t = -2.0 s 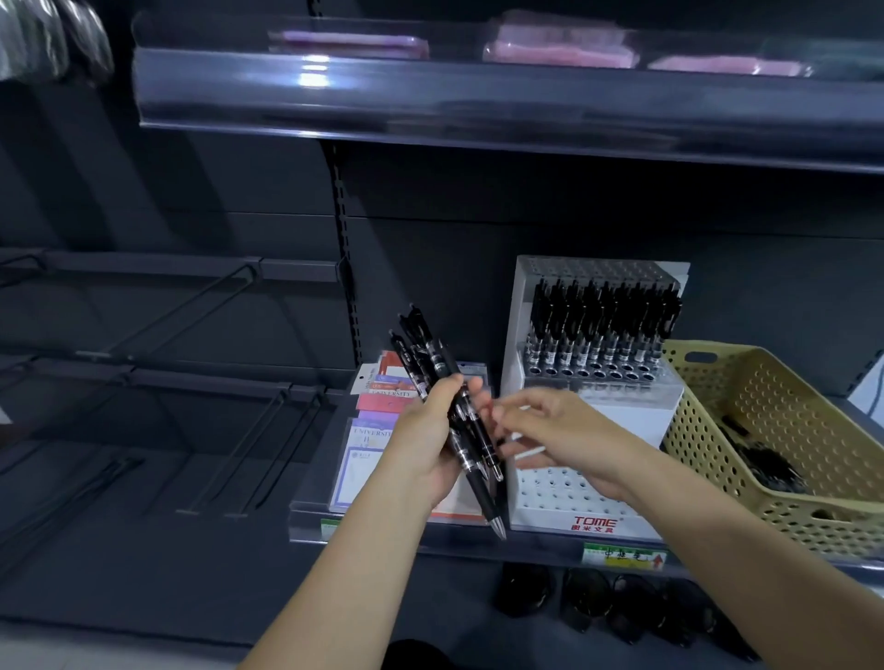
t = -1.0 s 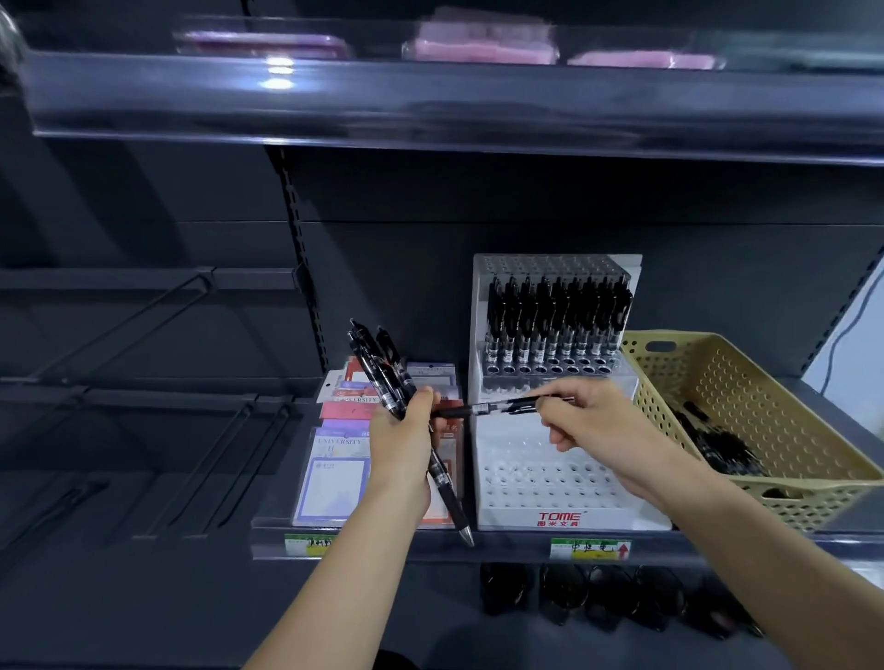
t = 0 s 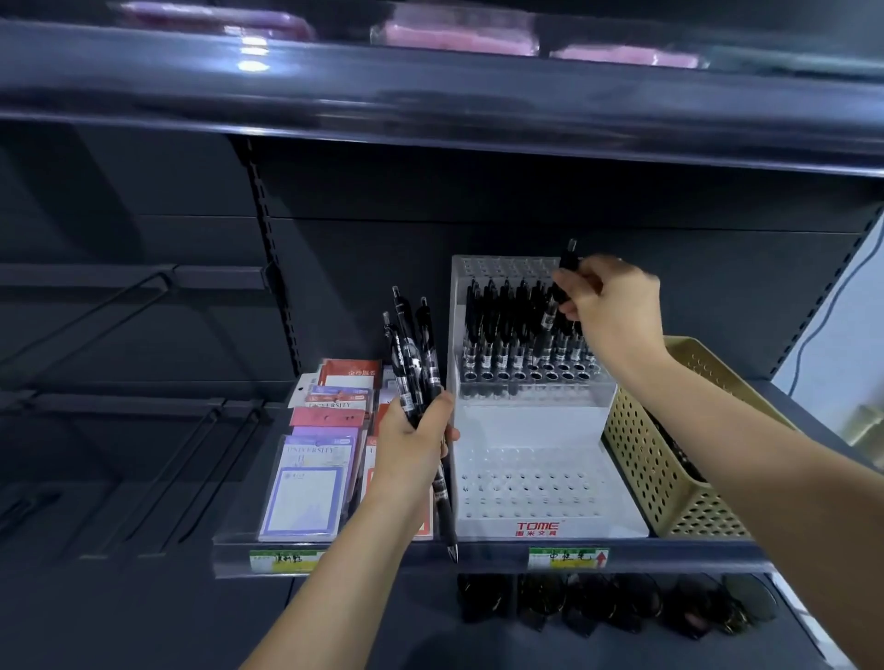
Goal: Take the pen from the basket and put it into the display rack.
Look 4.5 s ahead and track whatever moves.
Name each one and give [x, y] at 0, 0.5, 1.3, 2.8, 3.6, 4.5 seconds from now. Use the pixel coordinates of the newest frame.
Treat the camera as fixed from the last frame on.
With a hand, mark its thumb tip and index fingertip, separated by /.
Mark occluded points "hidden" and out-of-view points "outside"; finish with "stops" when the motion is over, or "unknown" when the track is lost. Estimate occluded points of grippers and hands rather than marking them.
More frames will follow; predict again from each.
bunch of black pens: [421, 387] [419, 382] [452, 390] [442, 371] [441, 371] [479, 367]
black pen: [557, 294] [547, 336] hidden hidden hidden hidden
black pen: hidden hidden [495, 353] [554, 341] hidden hidden
black pen: hidden hidden hidden hidden [487, 464] [533, 397]
left hand: [448, 392]/[445, 403] [457, 384]/[446, 401] [488, 397]/[492, 394] [470, 371]/[469, 383] [476, 350]/[466, 384] [537, 395]/[512, 382]
right hand: [561, 266]/[568, 286] [541, 310]/[550, 330] [509, 343]/[486, 334] [556, 329]/[564, 335] [472, 470]/[481, 448] [518, 420]/[534, 416]

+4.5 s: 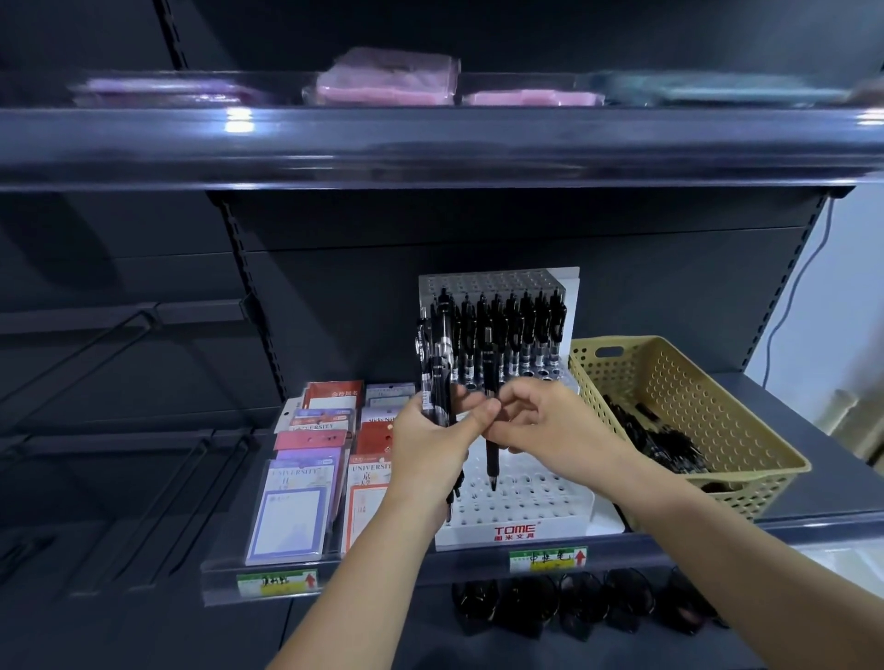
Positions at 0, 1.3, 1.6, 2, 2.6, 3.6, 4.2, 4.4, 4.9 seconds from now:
bunch of black pens: [439, 380] [428, 387] [423, 390] [425, 392] [453, 405] [439, 398] [449, 396] [448, 397] [458, 400]
black pen: [490, 405] [542, 315] [533, 346] [534, 351] hidden hidden hidden hidden hidden
black pen: hidden [442, 361] [453, 370] [456, 370] [510, 367] [554, 345] [553, 344] [551, 351] hidden
left hand: [494, 402]/[472, 392] [453, 386]/[447, 415] [454, 390]/[450, 410] [454, 387]/[452, 406] [481, 399]/[480, 412] [448, 400]/[467, 420] [460, 390]/[485, 402] [459, 388]/[485, 401] [475, 392]/[486, 419]
right hand: [477, 427]/[492, 423] [545, 300]/[543, 315] [537, 328]/[540, 351] [537, 341]/[536, 344] [522, 343]/[519, 349] [557, 332]/[555, 336] [558, 339]/[552, 344] [558, 345]/[558, 348] [482, 398]/[483, 407]

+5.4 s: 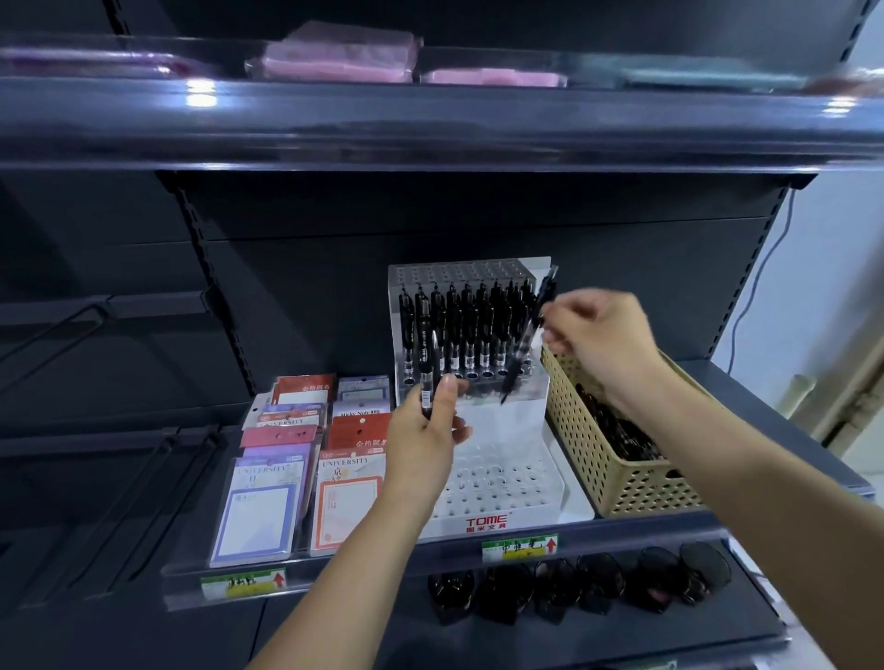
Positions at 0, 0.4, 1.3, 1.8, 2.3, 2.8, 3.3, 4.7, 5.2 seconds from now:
bunch of black pens: [430, 380] [414, 382] [391, 379] [367, 388] hidden hidden hidden hidden hidden
black pen: [529, 334] [546, 308] [529, 329] [529, 329] hidden hidden hidden hidden hidden
black pen: hidden hidden [407, 392] [387, 399] [382, 410] [409, 387] [425, 310] [400, 363] hidden
black pen: [424, 366] [407, 365] [379, 368] [355, 375] [300, 385] [336, 411] [316, 406] [357, 402] [410, 404]
left hand: [446, 373]/[464, 386] [429, 375]/[434, 364] [413, 375]/[423, 365] [393, 383]/[402, 369] [317, 384]/[314, 383] [389, 434]/[375, 435] [369, 420]/[356, 427] [356, 416]/[367, 408] [392, 436]/[400, 420]
right hand: [548, 308]/[541, 310] [565, 283]/[557, 282] [524, 329]/[535, 316] [394, 428]/[397, 416] [420, 423]/[416, 420] [419, 368]/[424, 370] [435, 294]/[434, 293] [408, 369]/[406, 373] [415, 391]/[423, 399]

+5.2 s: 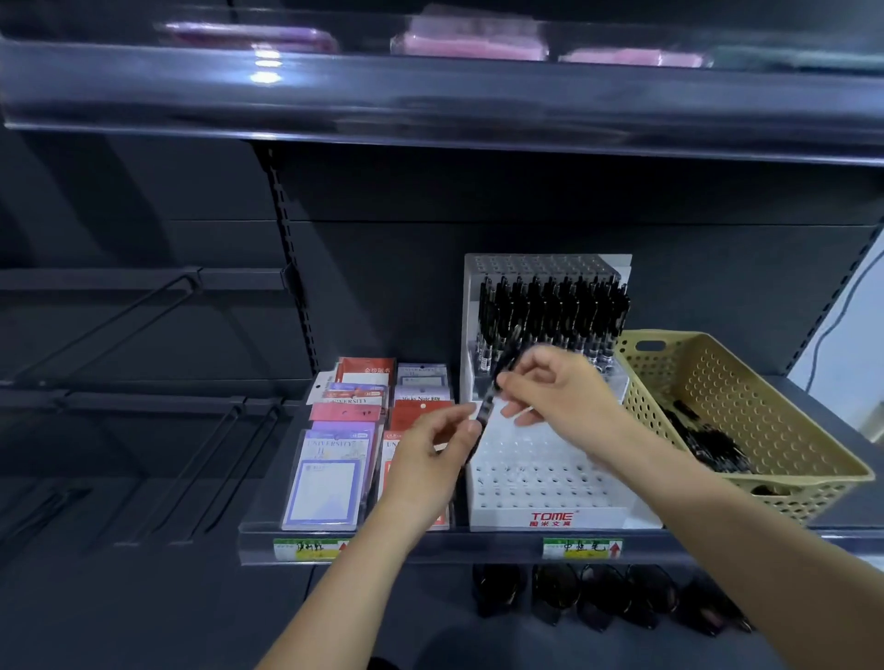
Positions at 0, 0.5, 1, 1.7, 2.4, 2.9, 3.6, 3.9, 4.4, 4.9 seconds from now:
yellow plastic basket: [732, 426] [732, 426] [732, 426] [732, 426] [732, 426] [743, 430] [753, 412] [760, 411] [764, 412] [754, 416]
black pen: [493, 391] [515, 311] [516, 340] [510, 344] hidden hidden hidden hidden hidden hidden
bunch of black pens: hidden hidden hidden hidden hidden hidden hidden hidden [729, 430] [781, 405]
left hand: [472, 421]/[480, 406] [451, 422]/[457, 409] [453, 425]/[460, 415] [464, 422]/[472, 411] [608, 427]/[618, 415] [695, 417]/[649, 397] [685, 440]/[668, 402] [693, 443]/[671, 398] [694, 443]/[669, 399] [686, 440]/[662, 395]
right hand: [500, 378]/[508, 387] [522, 293]/[526, 300] [513, 325]/[520, 337] [510, 331]/[518, 345] [716, 401]/[707, 404] [750, 443]/[740, 435] [758, 455]/[771, 425] [726, 452]/[752, 450] [712, 443]/[731, 432] [758, 387]/[761, 384]

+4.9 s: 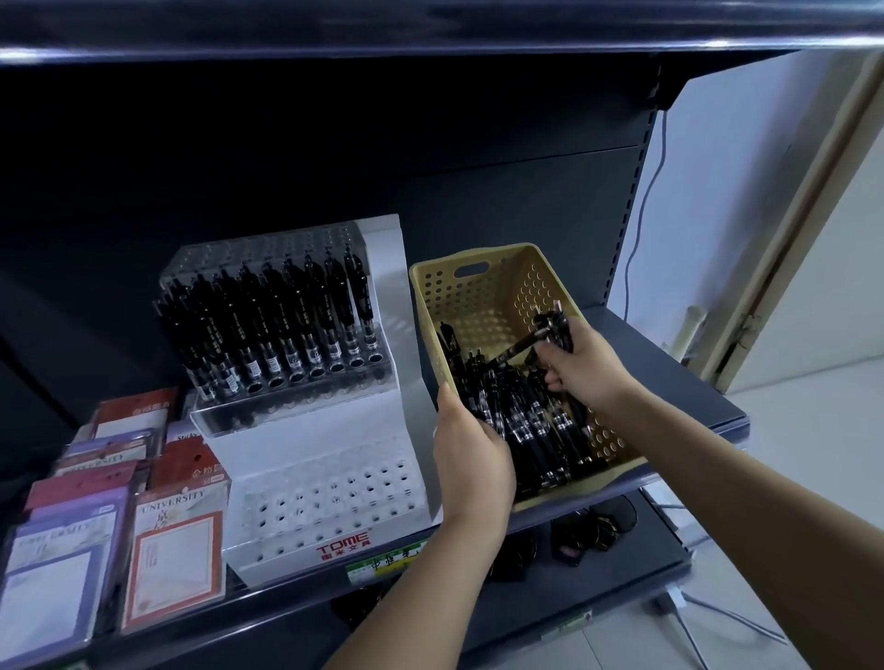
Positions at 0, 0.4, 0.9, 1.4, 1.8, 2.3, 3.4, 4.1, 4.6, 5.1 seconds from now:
yellow plastic basket: [522, 376] [526, 376] [521, 371] [516, 370] [514, 389] [478, 398] stops
bunch of black pens: [559, 352] [582, 321] [538, 393] [560, 356] [568, 321] [466, 317] [154, 425] [98, 427] [96, 439] [150, 426]
black pen: hidden hidden hidden hidden hidden hidden [199, 419] [220, 315] [239, 358] hidden
left hand: [467, 416]/[441, 372] [468, 421]/[451, 378] [467, 413]/[439, 370] [465, 413]/[438, 368] [447, 371]/[475, 386] [469, 345]/[468, 358] [166, 455]/[182, 474] [110, 457]/[128, 480] [113, 464]/[129, 477] [165, 461]/[185, 468]
right hand: [537, 338]/[541, 334] [538, 309]/[547, 308] [511, 402]/[550, 413] [530, 343]/[532, 368] [561, 285]/[553, 296] [447, 283]/[424, 309] [204, 403]/[202, 417] [220, 294]/[217, 295] [234, 335]/[246, 352] [186, 443]/[189, 431]

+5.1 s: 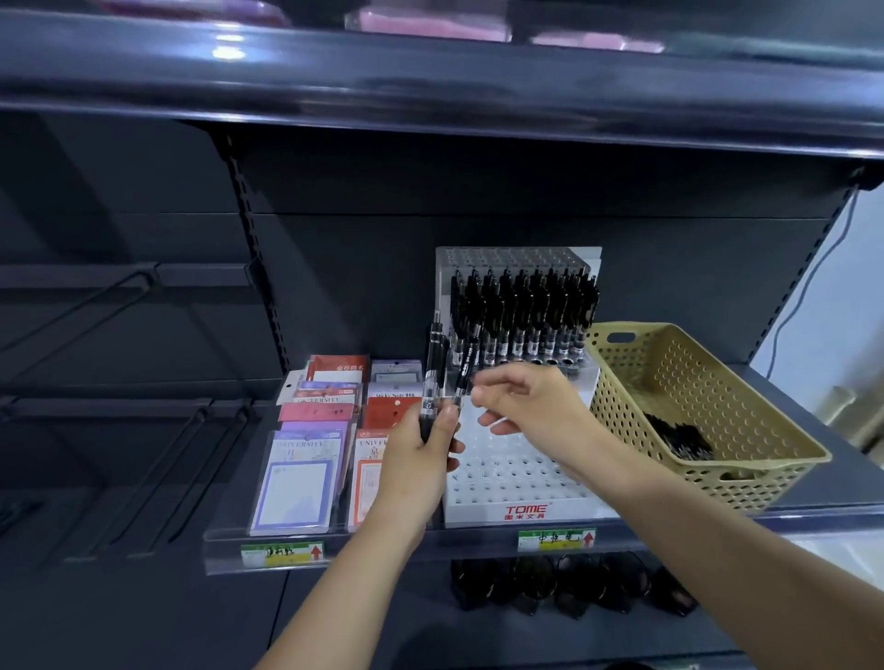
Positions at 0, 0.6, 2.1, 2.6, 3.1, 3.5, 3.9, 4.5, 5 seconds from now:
bunch of black pens: [442, 373] [460, 374] [431, 369] [471, 386] hidden hidden hidden hidden hidden
black pen: [466, 370] [494, 378] [514, 340] hidden hidden hidden hidden hidden hidden
black pen: hidden hidden hidden [485, 384] [539, 335] [542, 305] [525, 338] hidden hidden
black pen: hidden hidden hidden hidden [448, 381] [440, 384] [428, 374] [472, 378] [505, 391]
left hand: [451, 401]/[458, 410] [473, 393]/[483, 396] [444, 391]/[447, 427] [483, 412]/[482, 444] [459, 406]/[479, 406] [449, 403]/[457, 433] [416, 398]/[441, 424] [463, 412]/[474, 424] [511, 413]/[492, 420]
right hand: [473, 390]/[472, 383] [496, 378]/[493, 394] [526, 334]/[531, 357] [486, 382]/[483, 382] [551, 317]/[551, 320] [550, 282]/[552, 287] [530, 320]/[536, 328] [512, 368]/[507, 364] [512, 380]/[514, 384]

